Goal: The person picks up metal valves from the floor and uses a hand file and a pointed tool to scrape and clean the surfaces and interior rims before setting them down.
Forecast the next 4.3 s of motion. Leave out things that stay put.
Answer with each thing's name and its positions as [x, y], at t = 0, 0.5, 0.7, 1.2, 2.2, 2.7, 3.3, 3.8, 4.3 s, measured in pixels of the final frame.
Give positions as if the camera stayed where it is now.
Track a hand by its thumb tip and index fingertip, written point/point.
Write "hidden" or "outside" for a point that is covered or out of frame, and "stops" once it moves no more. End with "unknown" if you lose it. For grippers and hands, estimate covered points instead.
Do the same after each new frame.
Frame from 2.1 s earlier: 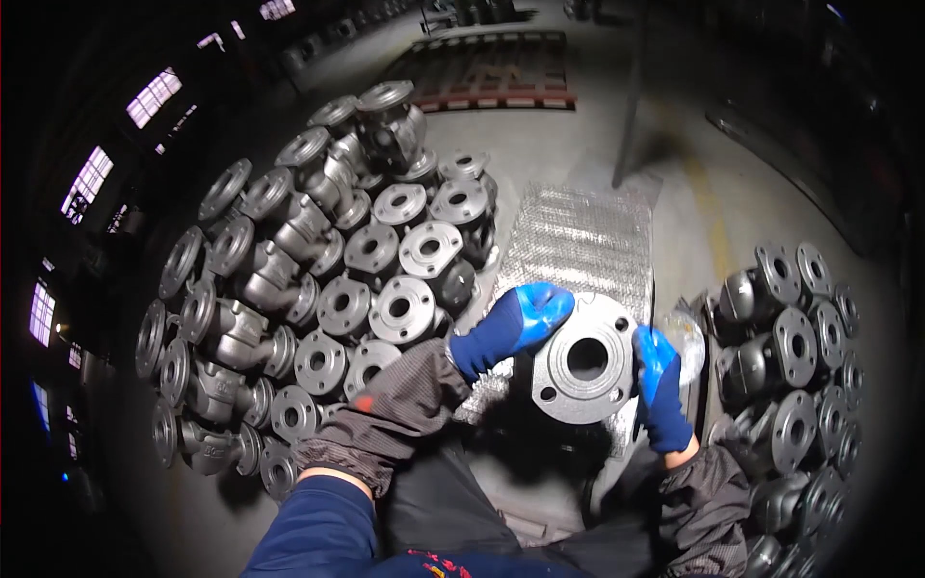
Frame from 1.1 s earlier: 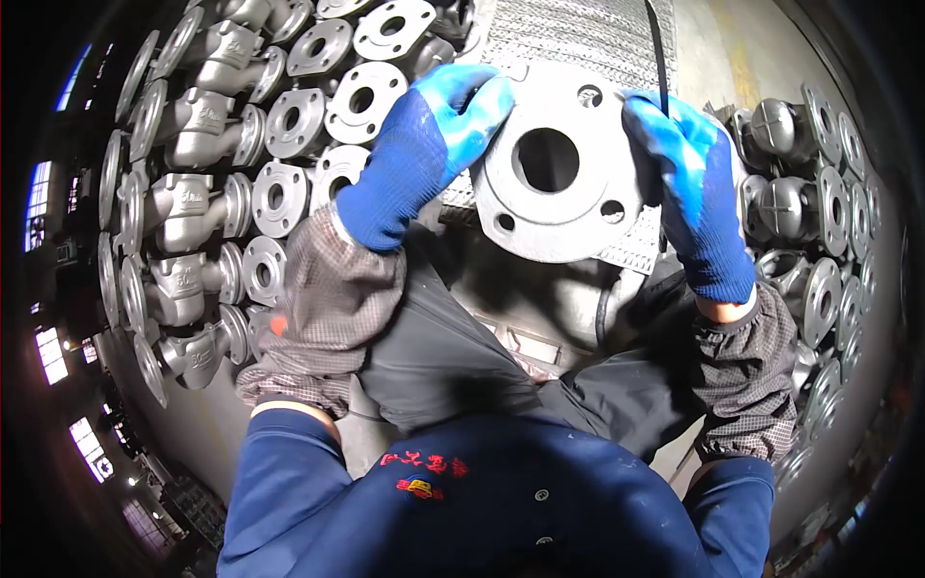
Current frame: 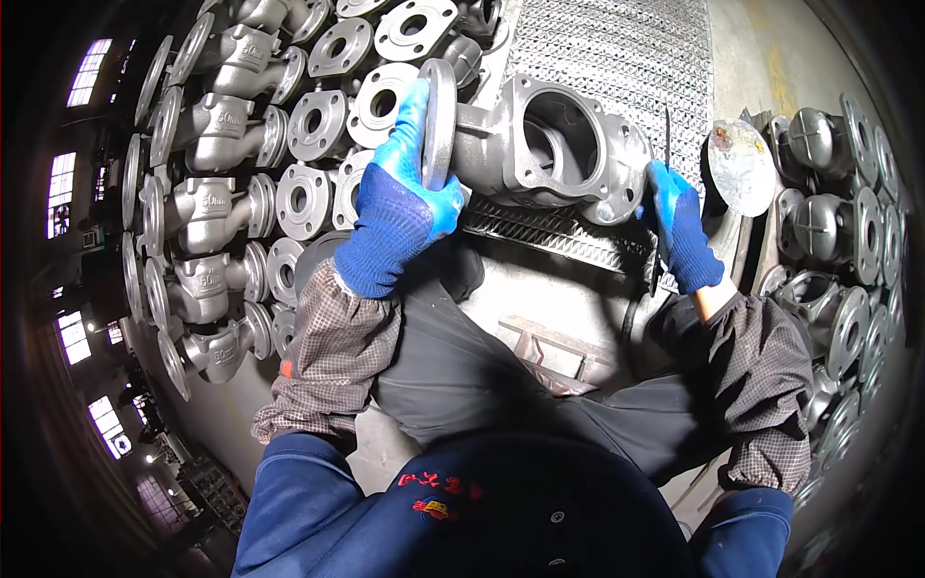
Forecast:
silver flanged valve body: [535, 144] [512, 173] [514, 168] [535, 156] [549, 165] [528, 182] [564, 159] [525, 160] [518, 170]
thin metal hand file: [665, 181] [661, 179] [668, 172] [655, 246] [668, 240] [646, 248] [660, 247] [666, 176] [635, 207]
left hand: [452, 177]/[424, 86] [420, 162]/[404, 105] [434, 138]/[416, 97] [461, 117]/[432, 71] [496, 117]/[463, 65] [439, 138]/[447, 95] [541, 167]/[508, 68] [428, 148]/[419, 76] [433, 184]/[410, 114]
right hand: [648, 162]/[636, 175] [643, 170]/[629, 177] [648, 172]/[634, 162] [656, 188]/[649, 169] [673, 200]/[668, 199] [642, 215]/[630, 221] [682, 169]/[660, 181] [651, 181]/[643, 182] [642, 226]/[635, 199]

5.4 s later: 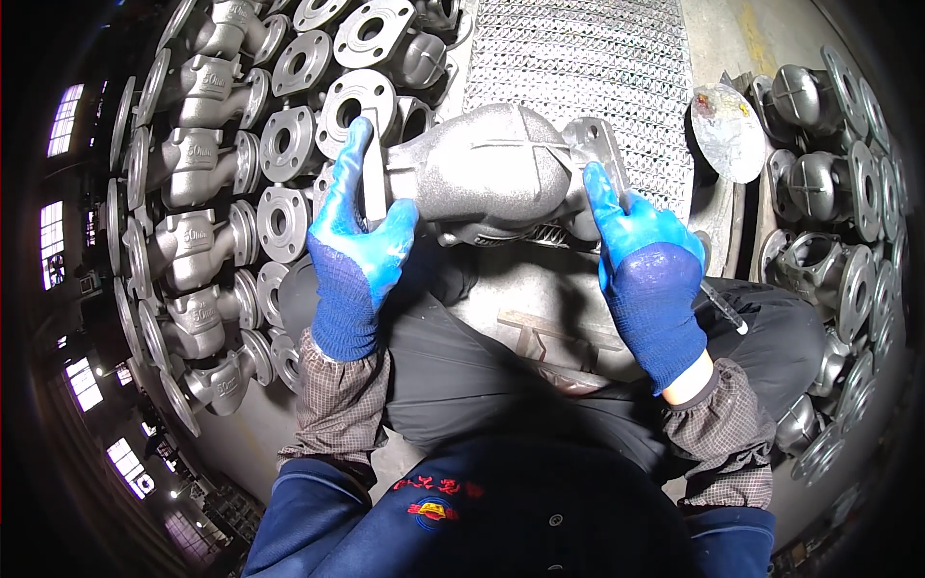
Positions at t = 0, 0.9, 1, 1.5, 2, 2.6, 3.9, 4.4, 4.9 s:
silver flanged valve body: [488, 171] [489, 172] [488, 173] [488, 173] [488, 173] [488, 173] [501, 176] [499, 175] [521, 168]
thin metal hand file: [614, 210] [609, 192] [608, 193] [615, 180] [620, 166] [613, 187] [623, 165] [656, 143] [633, 273]
left hand: [401, 203]/[362, 126] [396, 197]/[360, 127] [398, 199]/[360, 127] [398, 202]/[362, 132] [395, 201]/[362, 131] [395, 203]/[362, 132] [406, 208]/[375, 134] [402, 209]/[371, 135] [427, 161]/[394, 108]
right hand: [615, 232]/[594, 171] [609, 224]/[590, 172] [608, 224]/[589, 171] [642, 208]/[600, 160] [640, 175]/[605, 143] [637, 212]/[615, 167] [654, 186]/[629, 153] [705, 169]/[655, 121] [647, 198]/[640, 182]

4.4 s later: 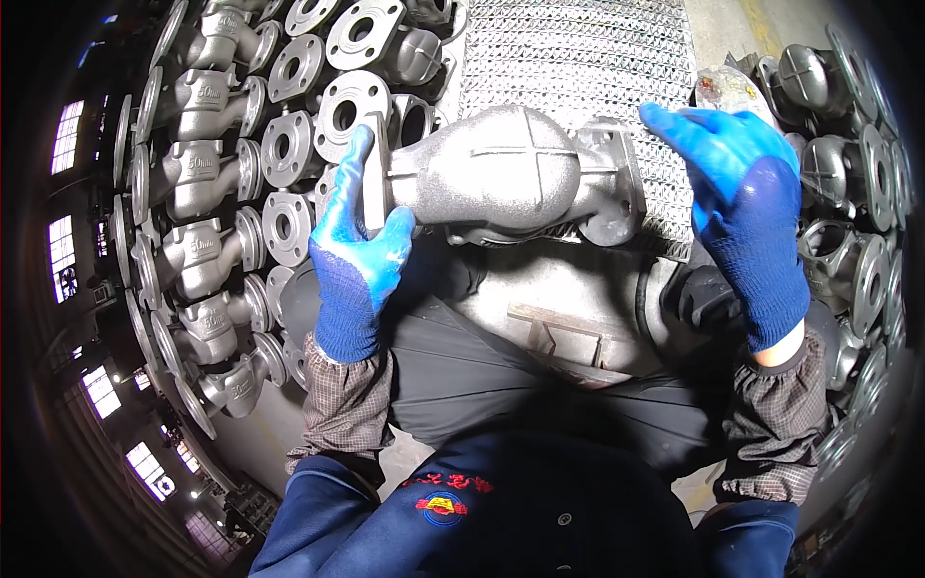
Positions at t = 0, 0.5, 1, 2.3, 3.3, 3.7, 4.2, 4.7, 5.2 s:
silver flanged valve body: [496, 172] [520, 163] [511, 183] [615, 214] [610, 191] [586, 190] [619, 187] [574, 185] [526, 194]
thin metal hand file: [658, 133] [642, 265] [643, 270] hidden [738, 100] [764, 128] [788, 158] [726, 150] [634, 249]
left hand: [399, 211]/[363, 138] [417, 164]/[382, 110] [399, 165]/[387, 115] [590, 183]/[620, 128] [579, 133]/[576, 135] [672, 175]/[670, 177] [473, 117]/[516, 133] [418, 131]/[434, 111] [381, 160]/[382, 120]
right hand: [711, 160]/[654, 110] [654, 188]/[647, 171] [646, 204]/[637, 179] [712, 174]/[700, 128] [724, 146]/[702, 100] [714, 205]/[718, 138] [768, 194]/[758, 156] [699, 176]/[686, 151] [615, 184]/[614, 153]

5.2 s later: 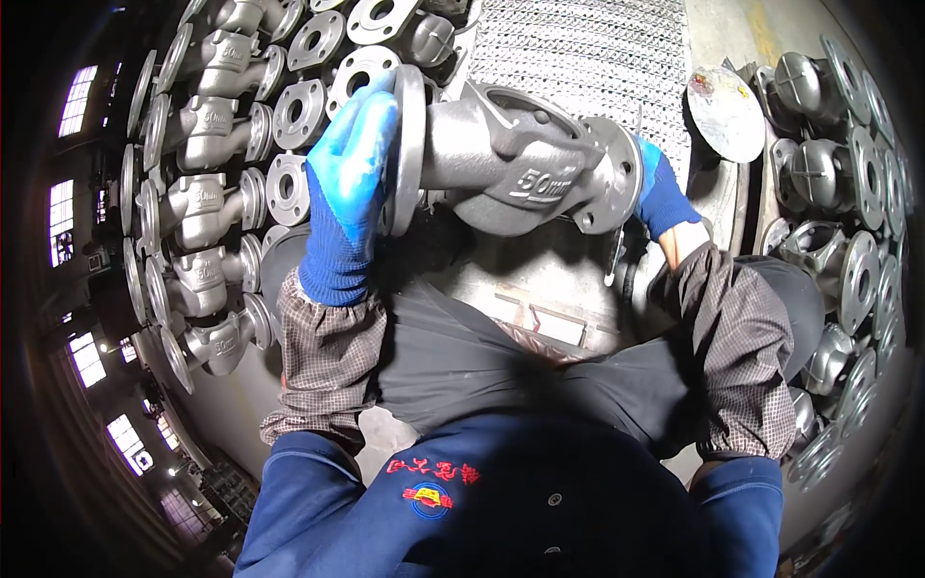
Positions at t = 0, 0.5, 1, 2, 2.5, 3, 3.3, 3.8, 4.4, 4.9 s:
silver flanged valve body: [517, 162] [519, 143] [509, 158] [517, 163] [547, 136] [514, 161] [506, 143] [514, 139] [539, 183] [593, 182]
thin metal hand file: [622, 231] [620, 253] [633, 249] [649, 218] [645, 233] [651, 232] [636, 222] [636, 183] [626, 92] [741, 138]
left hand: [389, 105]/[393, 78] [398, 120]/[383, 82] [400, 116]/[396, 73] [402, 109]/[410, 84] [507, 178]/[476, 62] [431, 126]/[400, 82] [387, 120]/[388, 77] [397, 97]/[431, 65] [527, 80]/[520, 76] [586, 50]/[588, 52]
right hand: [605, 168]/[605, 140] [631, 157]/[610, 157] [611, 192]/[616, 175] [650, 162]/[630, 177] [662, 156]/[645, 166] [666, 141]/[643, 150] [668, 124]/[646, 123] [650, 118]/[628, 102] [633, 134]/[625, 80] [719, 151]/[694, 142]

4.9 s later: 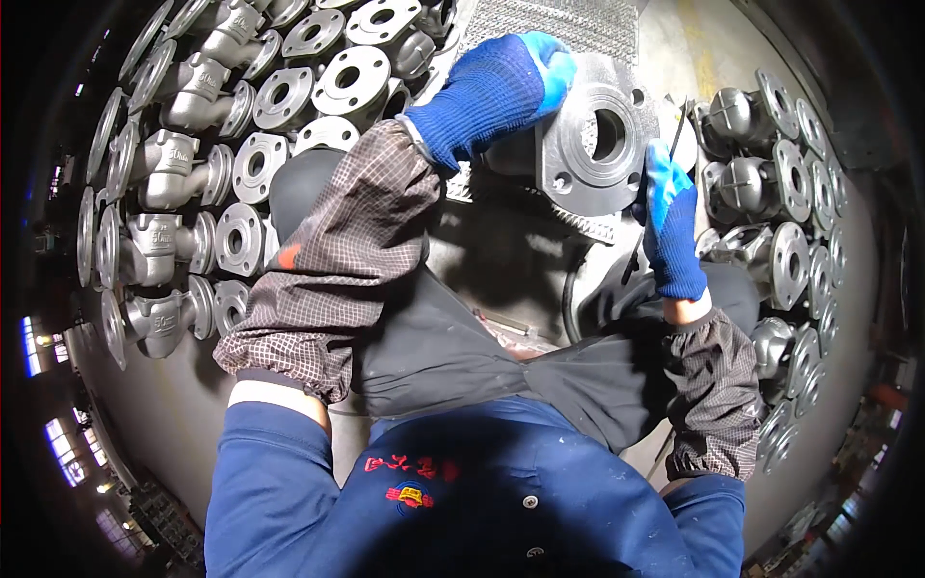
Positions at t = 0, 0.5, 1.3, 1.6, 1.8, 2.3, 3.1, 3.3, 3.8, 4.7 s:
silver flanged valve body: [571, 140] [553, 120] [812, 363] [795, 358] [790, 356] [727, 397] stops
silver flanged valve body: hidden hidden hidden [293, 257] [293, 257] [293, 257] [293, 257] [304, 250] [260, 294] [526, 60]
thin metal hand file: [675, 144] [643, 104] hidden hidden hidden hidden hidden [339, 205] [303, 214] hidden
left hand: [564, 65]/[561, 70] [507, 75]/[508, 63] [771, 302]/[743, 303] [748, 325]/[729, 341] [764, 342]/[748, 355] [677, 286]/[668, 284] [286, 250]/[298, 255] [290, 255]/[303, 250] [232, 302]/[251, 316] [449, 60]/[454, 23]
right hand: [656, 153]/[635, 151] [619, 146]/[609, 121] [784, 367]/[786, 351] [785, 366]/[789, 357] [789, 366]/[795, 355] [793, 322]/[798, 313] [335, 216]/[345, 210] [335, 225]/[345, 222] [295, 244]/[308, 260] [576, 57]/[563, 53]

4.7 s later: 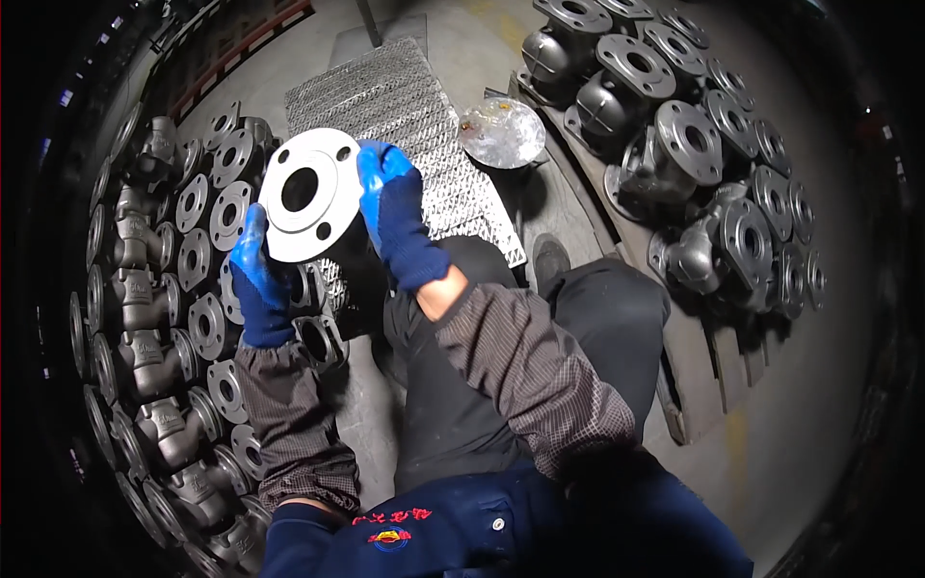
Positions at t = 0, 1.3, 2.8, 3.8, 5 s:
silver flanged valve body: [309, 210] [324, 182] [272, 296] [261, 257] [324, 256]
thin metal hand file: hidden [420, 97] [330, 220] [292, 170] hidden
left hand: [281, 231]/[264, 199] [311, 141]/[318, 135] [232, 271]/[252, 254] [250, 260]/[247, 232] [310, 214]/[294, 192]
right hand: [362, 148]/[354, 151] [421, 128]/[411, 136] [343, 241]/[339, 236] [292, 205]/[294, 206] [362, 201]/[354, 192]

